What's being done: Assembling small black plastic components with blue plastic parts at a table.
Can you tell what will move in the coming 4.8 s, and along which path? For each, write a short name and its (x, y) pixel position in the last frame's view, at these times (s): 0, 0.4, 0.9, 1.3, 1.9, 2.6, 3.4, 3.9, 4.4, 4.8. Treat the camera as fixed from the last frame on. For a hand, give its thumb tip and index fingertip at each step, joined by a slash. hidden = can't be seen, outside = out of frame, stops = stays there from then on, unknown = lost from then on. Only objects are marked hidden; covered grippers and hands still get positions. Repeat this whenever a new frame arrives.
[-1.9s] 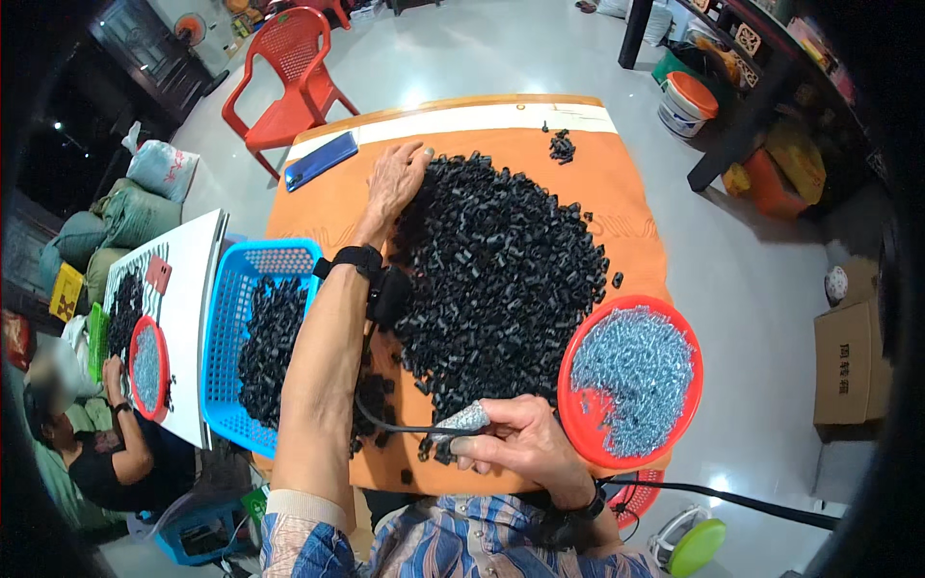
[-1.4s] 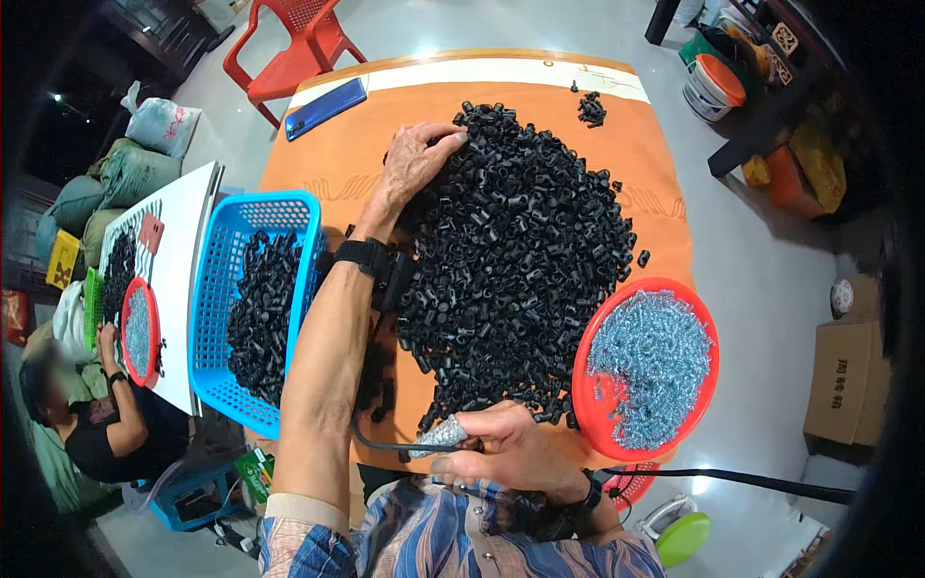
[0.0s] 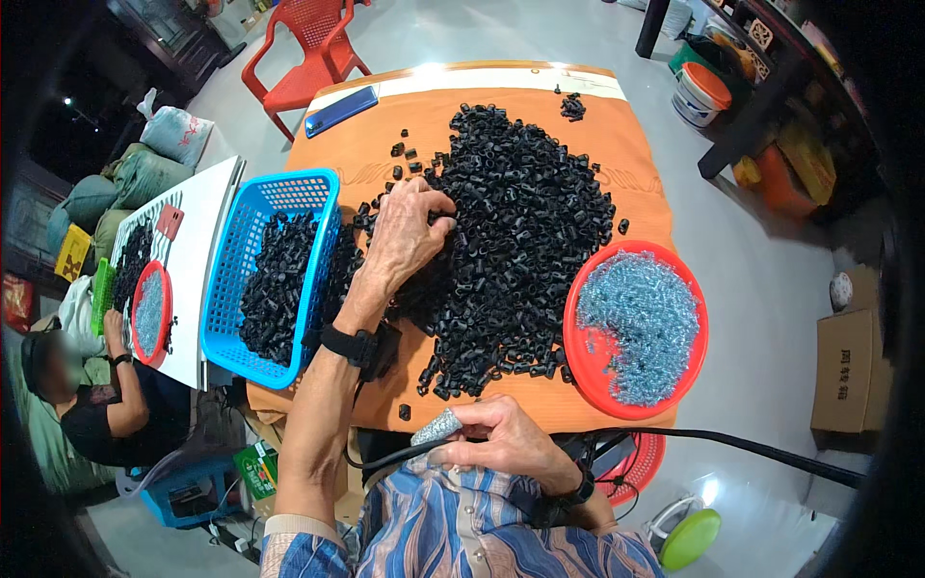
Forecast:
left hand: (446, 221)/(444, 211) (449, 205)/(442, 202) (472, 213)/(466, 200) (453, 201)/(447, 201) (459, 207)/(459, 209) (438, 205)/(445, 200) (545, 99)/(540, 94) (486, 88)/(484, 88) (469, 143)/(462, 141) (477, 175)/(461, 164)
right hand: (437, 458)/(424, 441) (438, 454)/(429, 439) (442, 449)/(431, 435) (442, 449)/(429, 436) (438, 445)/(428, 437) (431, 449)/(424, 443) (551, 403)/(530, 374) (506, 384)/(488, 365) (476, 435)/(457, 420) (478, 468)/(460, 455)

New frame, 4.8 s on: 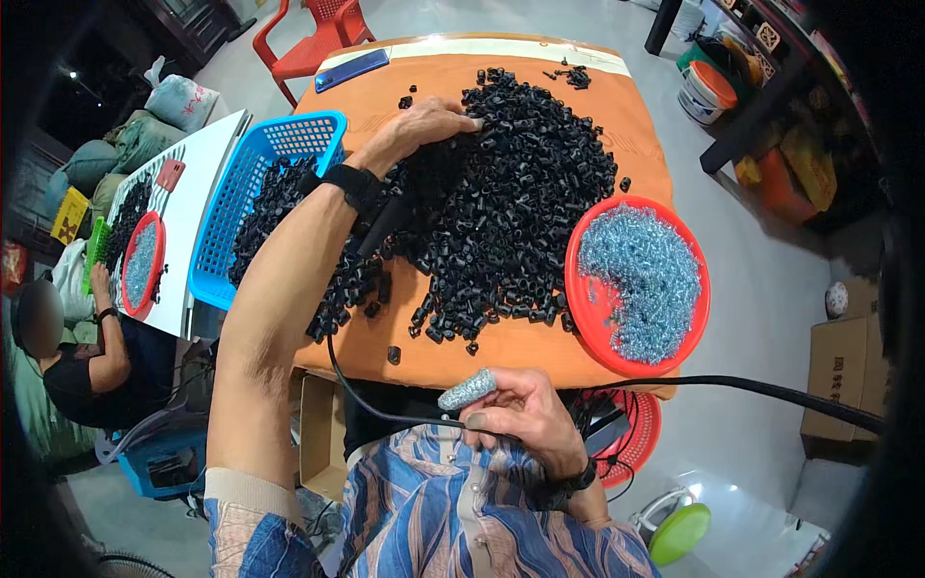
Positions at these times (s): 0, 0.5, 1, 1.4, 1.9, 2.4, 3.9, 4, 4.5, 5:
pile of black plastic parts: (513, 199) (523, 194) (503, 191) (511, 192) (496, 178) (498, 204) stops
small black plastic cap: (393, 354) (393, 354) (393, 354) (393, 354) (393, 354) (393, 354) (393, 354) (393, 354) (393, 354) (367, 298)
left hand: (481, 126)/(465, 120) (485, 194)/(488, 164) (400, 136)/(382, 130) (421, 154)/(426, 155) (499, 205)/(486, 191) outside/(99, 282) (223, 153)/(268, 137) (256, 199)/(289, 181) (389, 358)/(381, 347) (357, 300)/(359, 289)
right hand: (469, 415)/(451, 400) (458, 439)/(435, 424) (444, 423)/(425, 411) (440, 427)/(421, 419) (444, 441)/(423, 427) (430, 481)/(426, 465) (426, 450)/(420, 438) (440, 445)/(433, 432) (456, 429)/(448, 418) (464, 414)/(456, 401)

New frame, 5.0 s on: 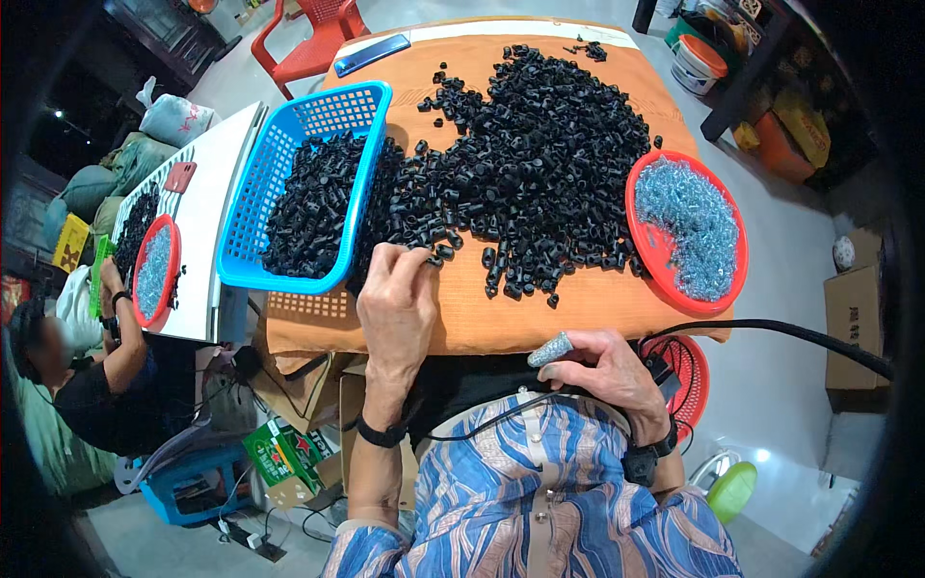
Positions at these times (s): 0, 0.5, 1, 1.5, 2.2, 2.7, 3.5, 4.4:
left hand: (421, 266)/(424, 253) (499, 295)/(489, 277) (489, 289)/(483, 268) (454, 264)/(450, 257) (485, 261)/(487, 252) (502, 286)/(496, 275) (496, 286)/(492, 278) (469, 282)/(478, 269)
right hand: (550, 373)/(537, 362) (563, 359)/(552, 352) (595, 331)/(587, 318) (543, 429)/(554, 407) (589, 401)/(592, 389) (594, 352)/(595, 340) (589, 338)/(588, 327) (653, 238)/(653, 234)

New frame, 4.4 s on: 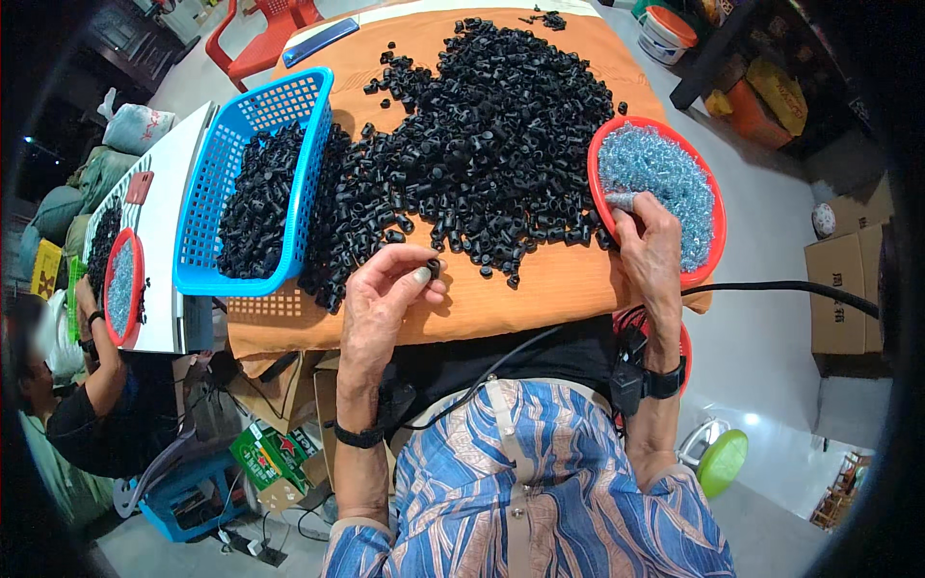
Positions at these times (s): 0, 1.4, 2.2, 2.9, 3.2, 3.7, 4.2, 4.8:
small black plastic housing: (432, 269) (457, 249) (447, 271) (438, 259) (358, 139) (390, 143) (413, 147) (398, 168)
tiny silvery-blue part: hidden (623, 193) (458, 264) hidden hidden hidden hidden hidden
left hand: (423, 269)/(433, 255) (449, 261)/(453, 243) (430, 276)/(436, 259) (426, 270)/(428, 244) (329, 169)/(362, 114) (359, 140)/(373, 114) (399, 157)/(409, 136) (394, 176)/(394, 157)
right hand: (621, 209)/(622, 206) (634, 198)/(631, 184) (470, 263)/(467, 248) (458, 276)/(460, 236) (408, 431)/(382, 353) (375, 432)/(385, 406) (368, 441)/(392, 424) (369, 450)/(388, 433)

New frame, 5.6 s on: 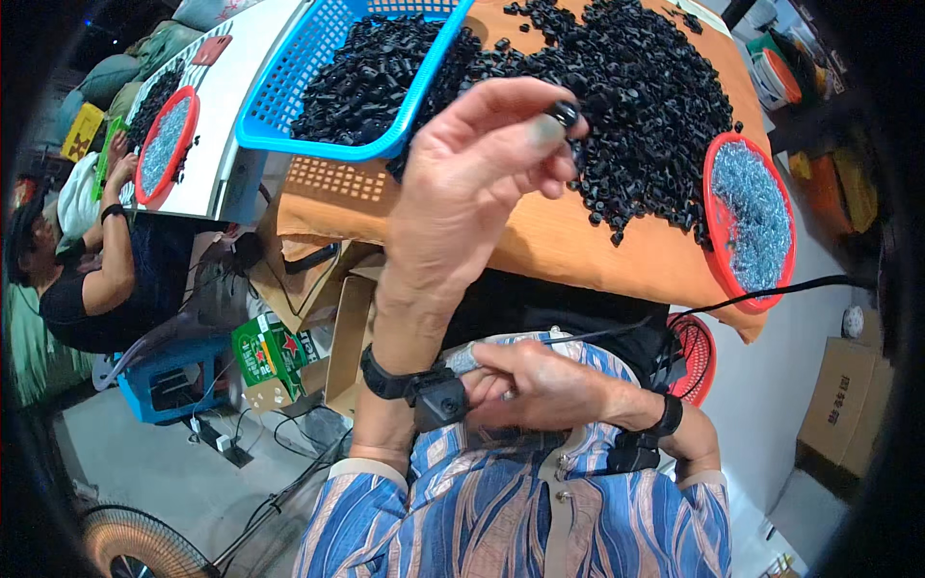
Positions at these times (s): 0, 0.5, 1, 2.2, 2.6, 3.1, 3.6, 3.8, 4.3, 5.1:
small black plastic housing: (564, 114) (740, 398) (733, 442) (727, 439) (727, 444) (728, 451) (726, 397) (610, 138) (564, 91) (521, 103)
left hand: (539, 123)/(559, 91) (722, 409)/(727, 409) (709, 453)/(725, 445) (703, 435)/(718, 434) (712, 463)/(717, 447) (696, 447)/(720, 442) (707, 410)/(727, 403) (604, 151)/(612, 130) (552, 93)/(555, 80) (513, 106)/(512, 88)
right hand: (465, 411)/(495, 391) (600, 471)/(591, 467) (472, 396)/(477, 392) (485, 337)/(509, 343) (492, 332)/(514, 334) (464, 338)/(487, 347) (489, 296)/(475, 308) (521, 398)/(486, 329) (464, 389)/(445, 275) (470, 367)/(471, 352)

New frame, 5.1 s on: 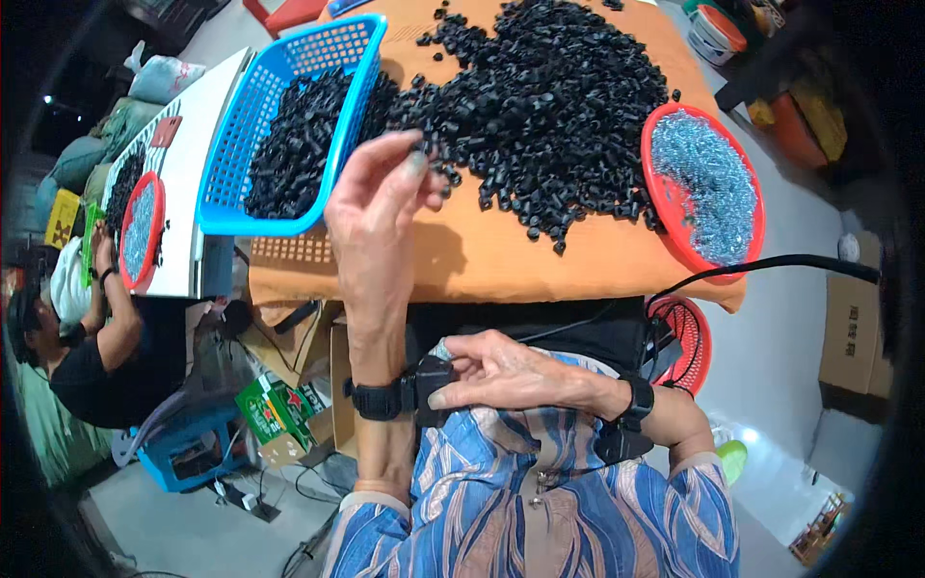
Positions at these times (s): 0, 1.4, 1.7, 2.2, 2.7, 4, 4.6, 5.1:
small black plastic housing: (423, 150) (455, 233) (449, 233) (455, 234) (533, 250) (533, 245) (540, 246) (548, 242)
small black plastic piece: (559, 247) (559, 247) (559, 247) (556, 250) (552, 254) (540, 243) (546, 243) (554, 239)
left hand: (414, 156)/(414, 136) (451, 243)/(452, 222) (443, 242)/(445, 221) (449, 242)/(453, 223) (524, 259)/(529, 239) (525, 252)/(531, 238) (534, 255)/(538, 237) (540, 250)/(543, 238)
right hand: (438, 403)/(439, 387) (595, 274)/(592, 263) (599, 265)/(599, 250) (559, 259)/(572, 251) (568, 256)/(561, 236) (551, 249)/(553, 237) (552, 241)/(553, 224) (558, 241)/(572, 231)

